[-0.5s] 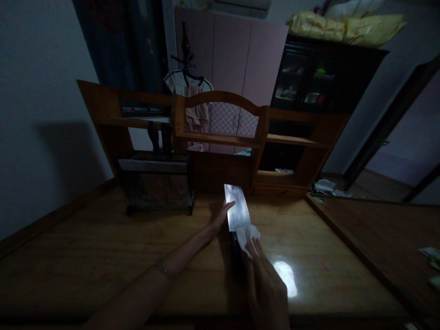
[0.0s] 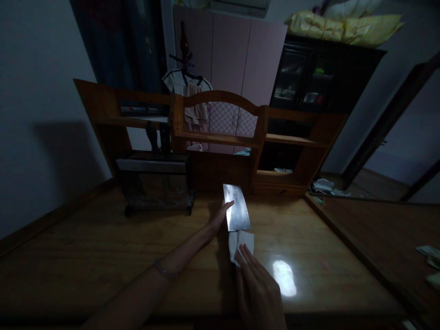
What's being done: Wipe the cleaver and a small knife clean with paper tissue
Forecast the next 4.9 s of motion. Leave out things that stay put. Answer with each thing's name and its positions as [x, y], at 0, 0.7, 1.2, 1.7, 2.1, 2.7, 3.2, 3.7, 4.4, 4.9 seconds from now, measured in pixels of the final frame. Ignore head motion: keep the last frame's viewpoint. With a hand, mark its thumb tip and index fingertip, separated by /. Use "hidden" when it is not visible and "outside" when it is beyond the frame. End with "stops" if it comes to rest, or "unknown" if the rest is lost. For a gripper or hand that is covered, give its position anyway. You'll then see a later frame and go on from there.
white paper tissue: [241, 247] [241, 248] [249, 237] [240, 246] [241, 247] [245, 257] [260, 248] [236, 236] [237, 261] [285, 272]
right hand: [245, 275]/[236, 252] [245, 280]/[236, 258] [255, 267]/[251, 243] [248, 280]/[237, 253] [250, 283]/[236, 253] [248, 292]/[238, 265] [267, 273]/[262, 252] [243, 263]/[233, 237] [246, 302]/[231, 270] [305, 281]/[298, 270]

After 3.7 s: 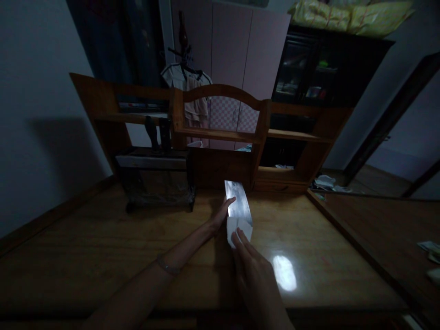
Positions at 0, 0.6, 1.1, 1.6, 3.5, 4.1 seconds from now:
white paper tissue: [239, 232] [240, 257] [287, 268] [280, 256] [233, 244] [233, 254]
right hand: [246, 259]/[235, 234] [248, 297]/[233, 265] [308, 277]/[301, 266] [294, 276]/[289, 265] [240, 267]/[230, 244] [245, 266]/[238, 247]

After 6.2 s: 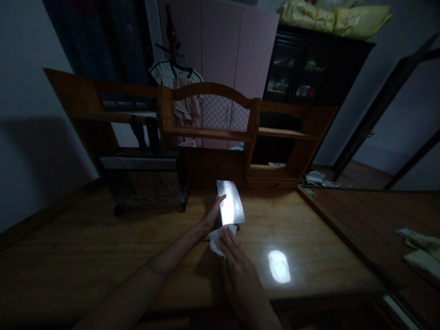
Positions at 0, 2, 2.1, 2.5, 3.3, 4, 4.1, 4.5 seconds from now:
white paper tissue: [221, 239] [222, 238] [222, 240] [224, 251] [225, 260] [227, 267] stops
right hand: [220, 266]/[216, 241] [225, 257]/[220, 236] [225, 259]/[220, 237] [231, 274]/[223, 250] [237, 284]/[228, 261] [238, 290]/[231, 266] stops

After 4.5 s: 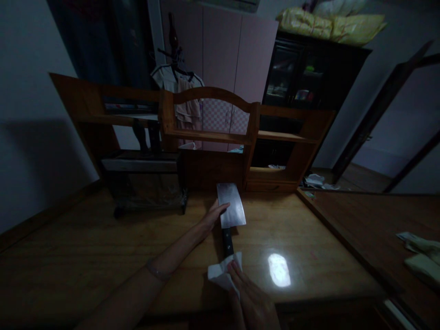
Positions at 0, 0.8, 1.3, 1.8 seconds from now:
steel cleaver with black handle: [232, 214] [208, 211] stops
white paper tissue: [225, 271] [246, 262] [207, 239] [210, 257]
left hand: [229, 203]/[229, 198] [217, 199]/[212, 207] [213, 198]/[216, 204] [217, 201]/[212, 207]
right hand: [235, 293]/[228, 271] [249, 293]/[248, 266] [219, 260]/[204, 235] [215, 275]/[201, 264]

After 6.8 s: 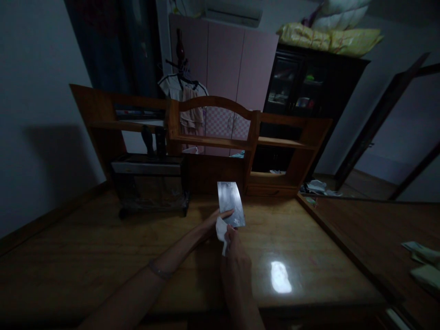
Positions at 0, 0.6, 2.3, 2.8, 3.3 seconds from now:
white paper tissue: [222, 233] [221, 248] [225, 259] [230, 275] [244, 274]
right hand: [232, 250]/[227, 226] [236, 274]/[216, 240] [233, 297]/[216, 252] [237, 303]/[219, 271] [246, 291]/[241, 270]

